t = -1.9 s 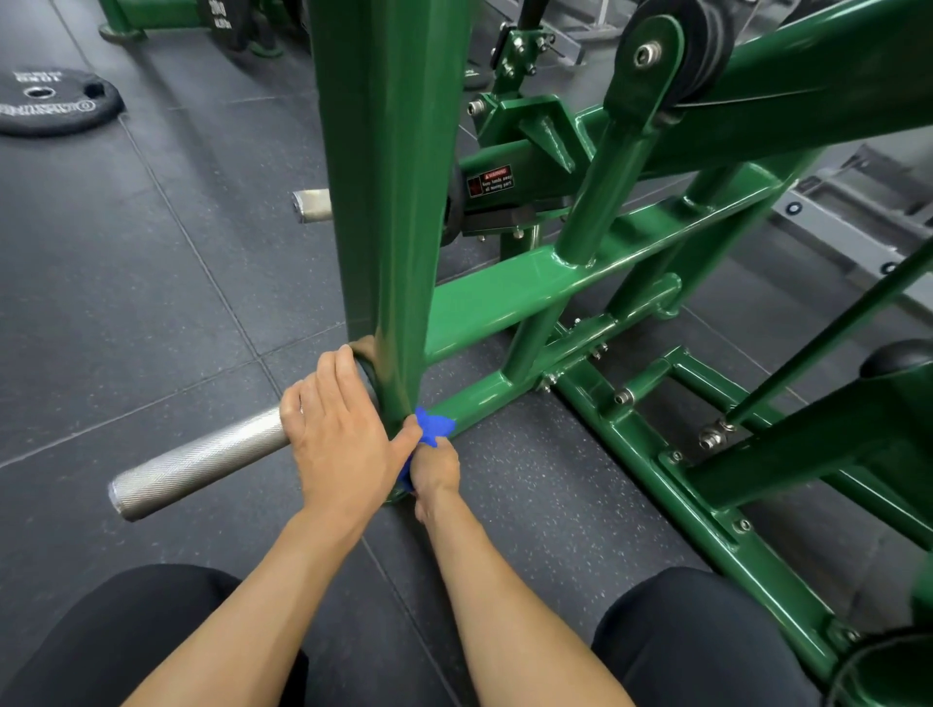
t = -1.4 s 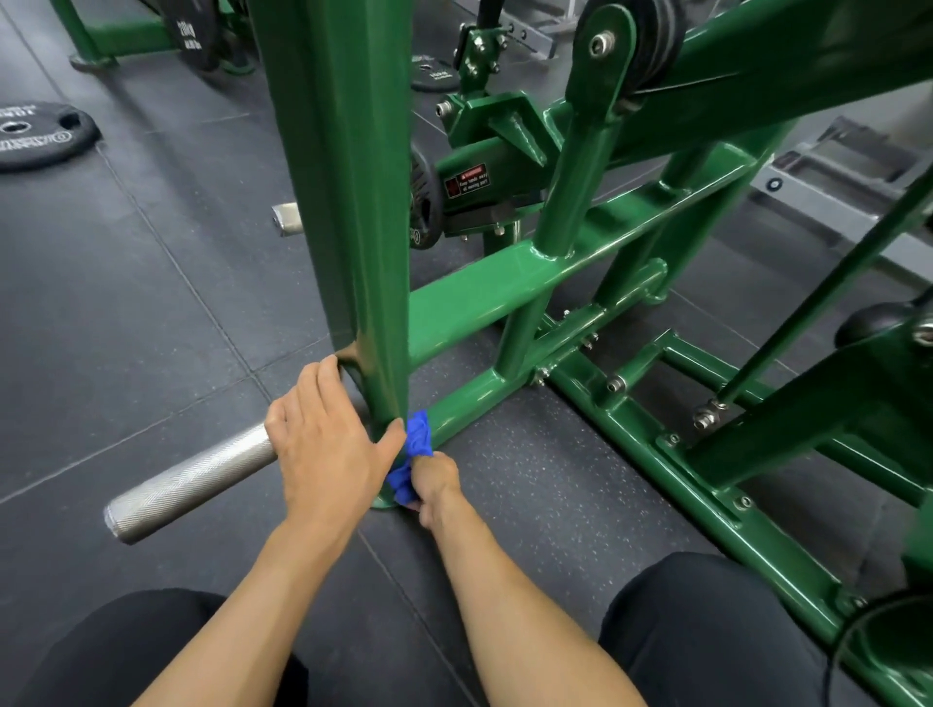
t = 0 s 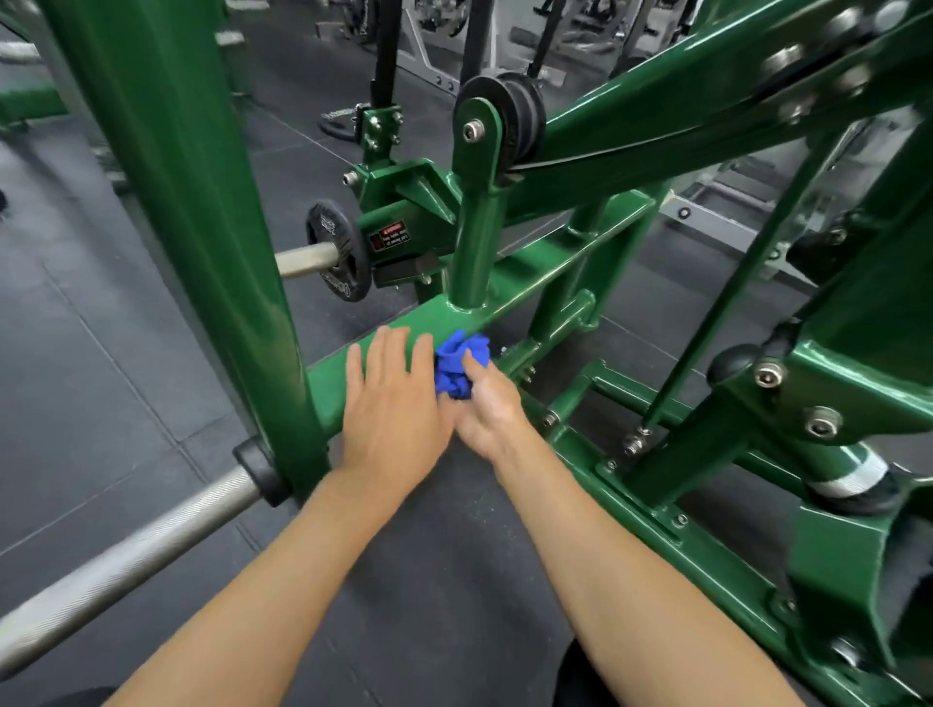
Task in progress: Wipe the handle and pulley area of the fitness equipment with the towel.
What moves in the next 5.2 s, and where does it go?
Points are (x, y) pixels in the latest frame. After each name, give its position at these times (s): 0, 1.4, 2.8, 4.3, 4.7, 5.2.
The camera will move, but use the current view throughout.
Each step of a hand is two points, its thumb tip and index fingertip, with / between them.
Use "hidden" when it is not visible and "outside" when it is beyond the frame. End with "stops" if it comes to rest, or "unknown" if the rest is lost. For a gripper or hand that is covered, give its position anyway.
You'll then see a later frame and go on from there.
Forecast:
blue towel: (459, 363) (556, 386) (696, 336) (792, 177) (775, 172) (798, 145)
left hand: (437, 402)/(417, 343) (474, 352)/(433, 294) (429, 381)/(421, 309) (428, 391)/(421, 317) (433, 402)/(424, 320) (434, 405)/(423, 325)
right hand: (466, 356)/(451, 349) (563, 401)/(566, 380) (704, 337)/(706, 322) (803, 150)/(800, 147) (779, 183)/(852, 124) (808, 149)/(913, 62)

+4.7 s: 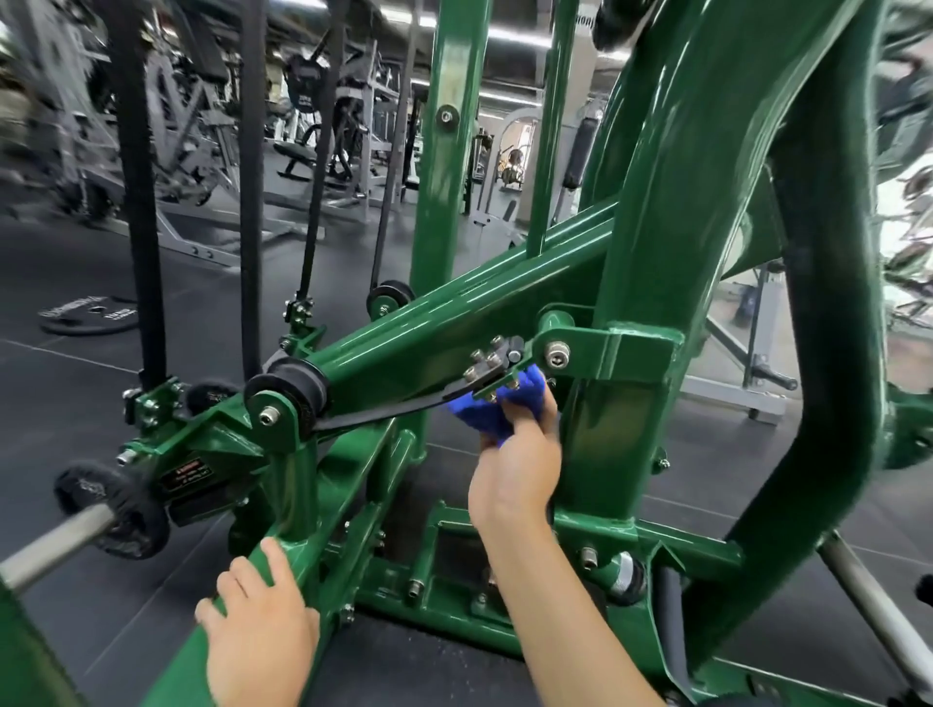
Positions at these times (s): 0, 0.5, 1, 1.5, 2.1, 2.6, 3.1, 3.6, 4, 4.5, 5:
blue towel: (497, 404) (501, 414) (511, 409) (529, 406) (568, 366) (595, 321) (601, 320) (510, 278) (584, 262) (584, 247) (386, 357)
left hand: (291, 660)/(256, 571) (293, 661)/(255, 575) (385, 486)/(376, 444) (552, 426)/(527, 391) (525, 312)/(527, 301) (600, 272)/(602, 275) (612, 273)/(621, 266) (502, 256)/(507, 233) (594, 248)/(641, 217) (612, 231)/(648, 219) (389, 334)/(407, 315)
right hand: (502, 409)/(524, 373) (506, 418)/(535, 365) (513, 416)/(523, 364) (541, 435)/(541, 366) (641, 408)/(672, 374) (632, 377)/(683, 341) (645, 376)/(681, 344) (637, 379)/(685, 346) (635, 375)/(684, 345) (635, 375)/(683, 348) (643, 375)/(675, 351)

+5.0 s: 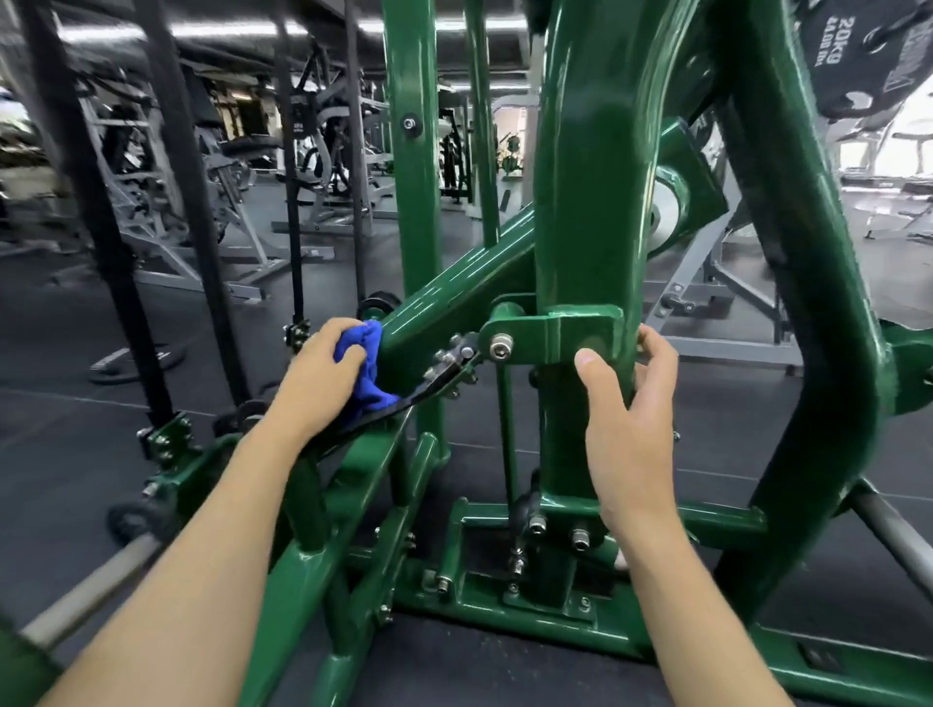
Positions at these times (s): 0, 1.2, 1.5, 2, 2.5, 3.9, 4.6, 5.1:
blue towel: (363, 369) (535, 463) (554, 478) (558, 507) (554, 514) (534, 549) (578, 585) (528, 530)
left hand: (362, 346)/(377, 326) (535, 471)/(537, 430) (555, 504)/(550, 459) (569, 537)/(597, 507) (575, 547)/(602, 517) (568, 568)/(550, 527) (537, 546)/(551, 519) (516, 510)/(527, 486)
right hand: (591, 354)/(623, 326) (633, 361)/(623, 320) (655, 370)/(619, 334) (626, 375)/(619, 328) (616, 399)/(618, 351) stops

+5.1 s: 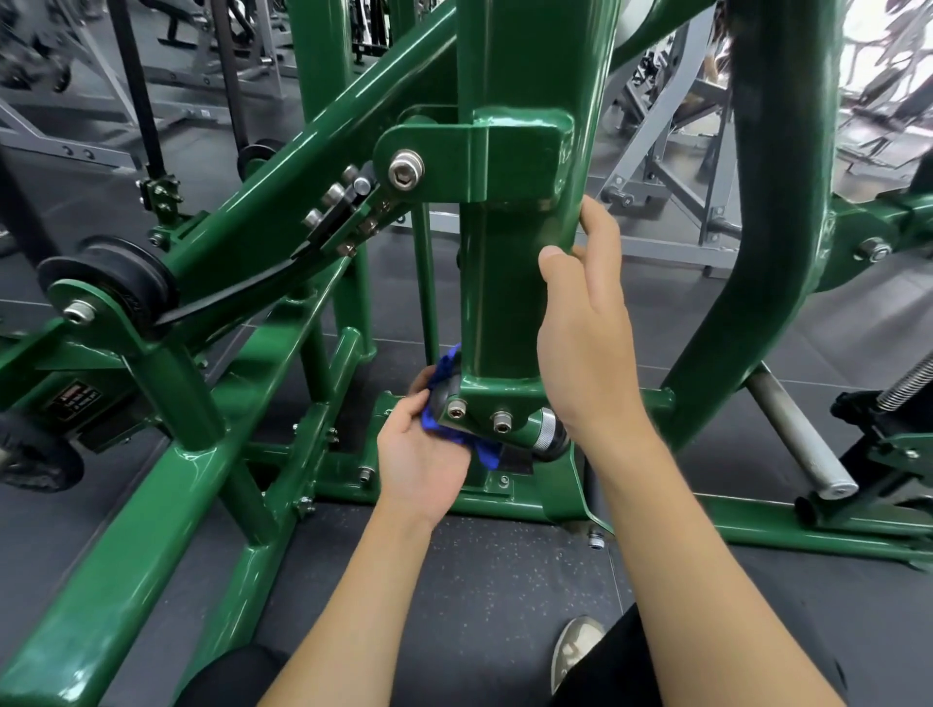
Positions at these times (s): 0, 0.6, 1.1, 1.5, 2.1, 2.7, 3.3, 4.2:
blue towel: (449, 415) (526, 480) (557, 490) (569, 491) (580, 490) (643, 317) (590, 130) outside
left hand: (436, 395)/(449, 371) (533, 479)/(482, 435) (558, 479)/(558, 480) (579, 490)/(579, 488) (590, 477)/(576, 480) (646, 324)/(635, 324) (554, 314)/(524, 247) (595, 159)/(542, 67)
right hand: (553, 252)/(562, 190) (582, 273)/(552, 220) (552, 313)/(556, 265) (550, 311)/(551, 280) (588, 423)/(583, 422) (641, 320)/(618, 304) (594, 159)/(606, 97) outside

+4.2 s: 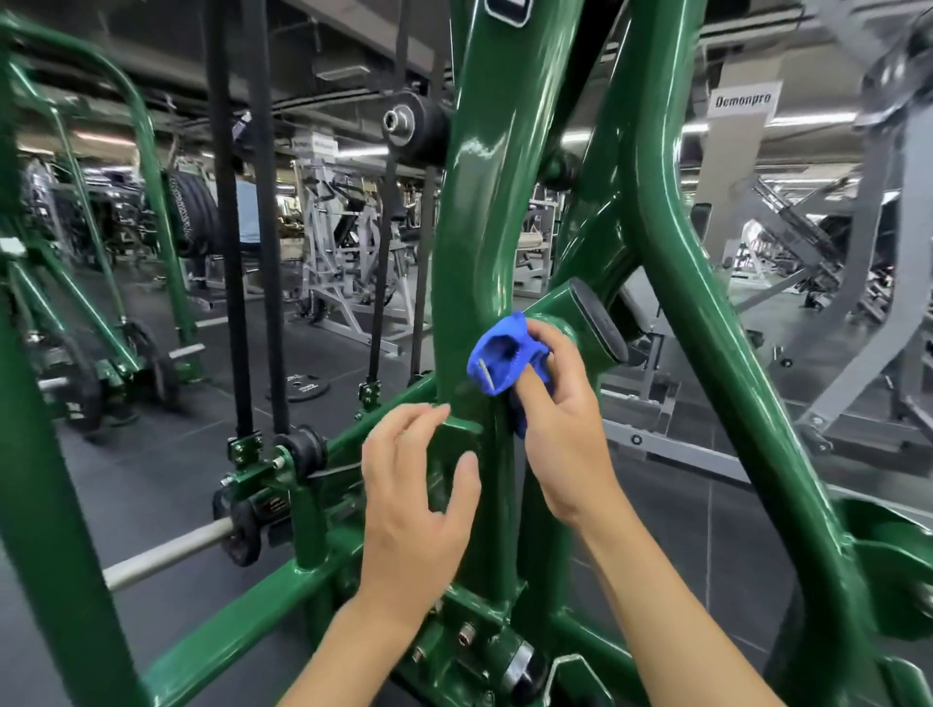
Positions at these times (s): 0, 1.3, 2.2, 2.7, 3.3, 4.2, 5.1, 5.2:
blue towel: (507, 363) (514, 436) (630, 349) (612, 353) (581, 393) (546, 591) (614, 654) (628, 670)
green stirrup handle with black grip: (576, 685) (576, 685) (576, 685) (576, 685) (576, 685) (576, 685) outside outside
left hand: (465, 458)/(443, 410) (505, 532)/(497, 467) (510, 541)/(507, 488) (510, 544)/(507, 490) (512, 554)/(517, 506) (508, 543)/(510, 506) outside/(613, 698) outside
right hand: (511, 360)/(511, 322) (516, 448)/(519, 406) (612, 349)/(651, 333) (593, 368)/(633, 314) (559, 401)/(605, 362) (540, 612)/(563, 568) (631, 699)/(626, 623) outside/(643, 630)

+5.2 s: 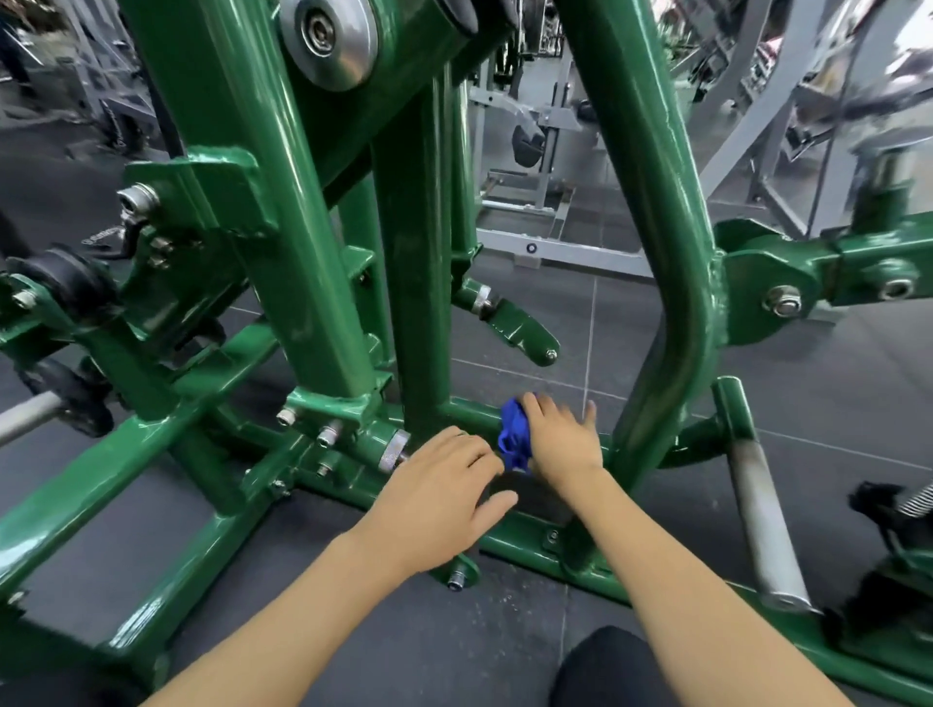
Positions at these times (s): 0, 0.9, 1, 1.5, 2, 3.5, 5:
blue towel: (513, 434) (585, 425) (572, 436) (555, 474) (462, 456) (429, 441) (521, 515)
green stirrup handle with black grip: (458, 566) (462, 456) (462, 454) (463, 453) (473, 453) (455, 486) (463, 467)
left hand: (514, 492)/(492, 480) (499, 521)/(477, 511) (496, 520)/(476, 508) (497, 518)/(480, 512) (484, 530)/(480, 513) (462, 571)/(460, 549) (474, 524)/(501, 496)
right hand: (532, 459)/(526, 400) (575, 483)/(579, 465) (566, 481)/(572, 471) (551, 468)/(555, 461) (489, 459)/(475, 473) (427, 458)/(423, 442) (502, 506)/(494, 504)

